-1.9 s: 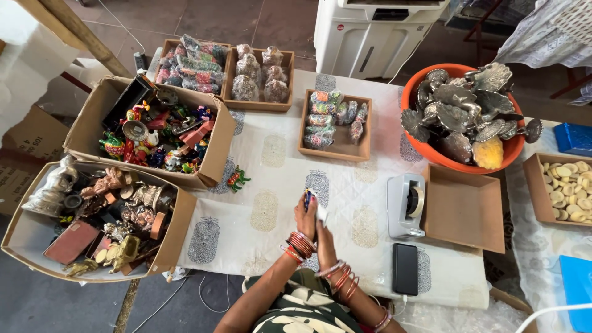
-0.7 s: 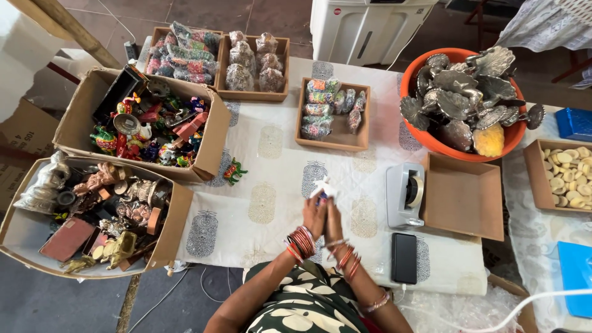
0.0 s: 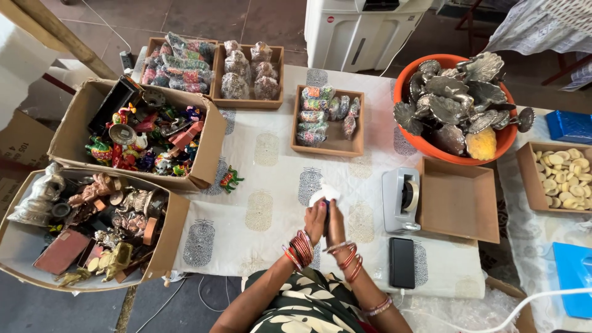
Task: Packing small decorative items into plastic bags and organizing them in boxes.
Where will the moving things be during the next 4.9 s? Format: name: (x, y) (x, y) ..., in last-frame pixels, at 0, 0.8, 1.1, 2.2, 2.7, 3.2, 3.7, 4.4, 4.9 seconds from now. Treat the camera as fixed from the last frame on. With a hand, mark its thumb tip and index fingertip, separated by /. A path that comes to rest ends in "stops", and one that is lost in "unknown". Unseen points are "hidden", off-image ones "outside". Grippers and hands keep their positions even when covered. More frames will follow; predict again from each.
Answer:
dark blue painted elephant figurine: (327, 207) (320, 198) (315, 193) (308, 192) (307, 192) (305, 191) (307, 196) (314, 202) (318, 205)
white wiping cloth: (325, 194) (326, 193) (324, 196) (316, 198) (313, 205) (314, 204) (316, 197) (319, 194) (319, 192)
left hand: (325, 204)/(325, 198) (314, 195)/(315, 193) (314, 193)/(319, 193) (304, 191)/(311, 197) (300, 190)/(313, 197) (299, 191)/(312, 196) (305, 192)/(314, 201) (305, 194)/(314, 198) (312, 198)/(322, 198)
right hand: (331, 200)/(318, 208) (328, 204)/(314, 209) (324, 210)/(313, 210) (316, 215)/(315, 201) (313, 218)/(311, 199) (313, 218)/(310, 201) (315, 212)/(308, 203) (321, 205)/(310, 207) (326, 200)/(313, 207)

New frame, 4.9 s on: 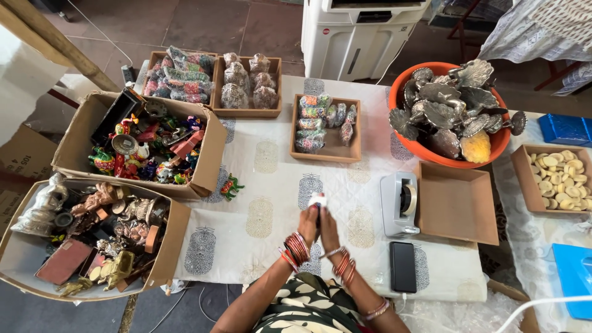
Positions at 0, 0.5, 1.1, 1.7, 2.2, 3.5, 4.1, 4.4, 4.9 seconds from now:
dark blue painted elephant figurine: (317, 213) (315, 212) (320, 220) (321, 220) (322, 225) (305, 206) (315, 219) stops
left hand: (311, 205)/(320, 205) (309, 207)/(313, 200) (316, 212)/(325, 212) (320, 214)/(326, 208) (322, 217)/(329, 212) (303, 209)/(307, 202) (309, 212)/(314, 206) (314, 212)/(319, 207) (312, 213)/(319, 211)
right hand: (324, 208)/(312, 215) (323, 212)/(312, 214) (326, 204)/(325, 191) (329, 206)/(319, 209) (331, 206)/(322, 208) (312, 224)/(314, 204) (323, 214)/(314, 217) (323, 219)/(324, 203) (319, 216)/(319, 201)

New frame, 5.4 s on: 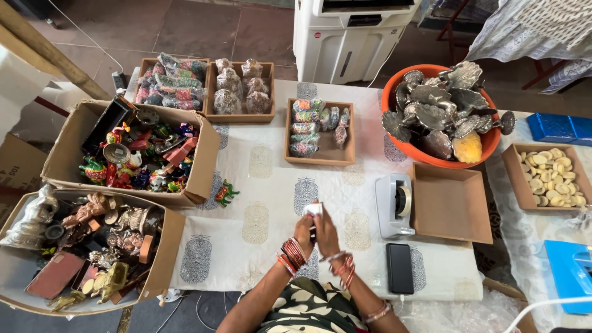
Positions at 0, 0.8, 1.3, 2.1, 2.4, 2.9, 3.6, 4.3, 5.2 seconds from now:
left hand: (311, 215)/(319, 214) (307, 214)/(313, 210) (304, 212)/(311, 209) (309, 212)/(316, 208) (310, 216)/(319, 215) (306, 218)/(316, 215) (308, 216)/(315, 215) (297, 211)/(305, 207) (305, 211)/(315, 210)
right hand: (317, 215)/(315, 203) (319, 215)/(311, 218) (316, 217)/(316, 203) (316, 216)/(319, 201) (323, 211)/(315, 212) (317, 214)/(315, 204) (317, 214)/(314, 210) (310, 225)/(311, 207) (315, 222)/(319, 205)

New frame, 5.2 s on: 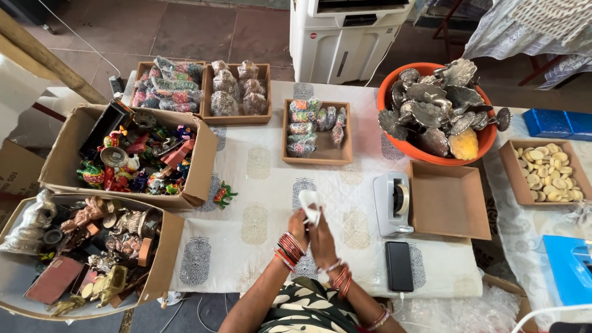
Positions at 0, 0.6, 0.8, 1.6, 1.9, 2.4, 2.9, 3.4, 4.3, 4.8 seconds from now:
dark blue painted elephant figurine: (306, 223) (305, 224) (313, 224) (305, 219) (318, 229) (314, 226) (316, 221) (316, 222) (299, 214) (303, 201)
white wiping cloth: (310, 205) (309, 207) (318, 201) (318, 207) (323, 197) (318, 200) (316, 203) (320, 210) (305, 210) (310, 199)
left hand: (303, 212)/(313, 210) (303, 213)/(309, 211) (309, 216)/(315, 211) (299, 205)/(310, 203) (319, 216)/(322, 214) (315, 215)/(316, 212) (317, 215)/(316, 208) (310, 214)/(315, 211) (295, 202)/(300, 205) (305, 204)/(305, 197)
right hand: (313, 222)/(317, 205) (312, 223)/(319, 206) (323, 215)/(318, 212) (316, 226)/(315, 212) (326, 212)/(317, 216) (324, 214)/(313, 219) (325, 212)/(314, 219) (329, 212)/(318, 222) (308, 229)/(298, 231) (315, 217)/(305, 219)

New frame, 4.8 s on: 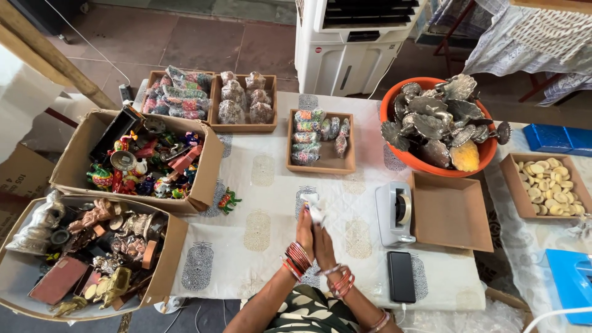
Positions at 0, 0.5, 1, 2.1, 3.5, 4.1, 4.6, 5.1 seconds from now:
dark blue painted elephant figurine: (306, 209) (311, 210) (323, 219) (311, 210) (284, 243) (292, 235) (288, 232) (290, 238)
white wiping cloth: (314, 208) (321, 208) (329, 212) (323, 204) (344, 246) stops
left hand: (308, 213)/(309, 206) (310, 215)/(311, 203) (322, 223)/(324, 207) (310, 213)/(310, 202) (287, 243)/(281, 227) (287, 235)/(288, 225) (285, 233)/(284, 223) (309, 229)/(307, 213)
right hand: (318, 225)/(308, 228) (322, 221)/(310, 220) (331, 220)/(319, 220) (322, 218)/(313, 215) outside outside outside outside/(503, 332)

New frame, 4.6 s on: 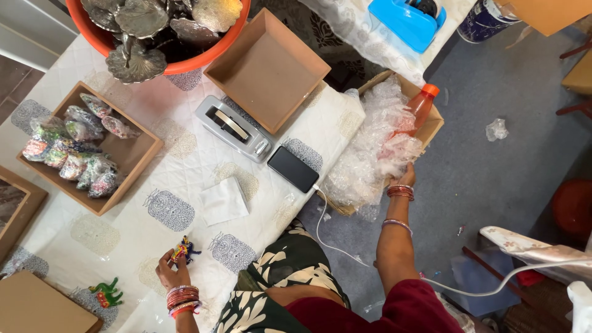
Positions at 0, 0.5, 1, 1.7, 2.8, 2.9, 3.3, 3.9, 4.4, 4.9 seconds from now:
clear plastic bag: (398, 159) (385, 158) (207, 220) (164, 269) (152, 254) (153, 253) (156, 283) (201, 239) (207, 226) (227, 215)
left hand: (182, 255)/(172, 250) (184, 246)/(164, 240) (204, 243)/(190, 217) (139, 281)/(160, 273) (154, 282)/(145, 277) (146, 281)/(144, 278) (104, 310)/(117, 297) (154, 254)/(155, 257) (160, 251)/(158, 254) (170, 261)/(162, 261)
right hand: (411, 160)/(405, 160) (393, 136)/(385, 133) (200, 206)/(193, 196) (153, 247)/(145, 225) (154, 234)/(157, 223) (154, 230)/(157, 223) (154, 231)/(158, 231) (207, 212)/(205, 206) (219, 204)/(221, 202) (220, 197)/(222, 199)

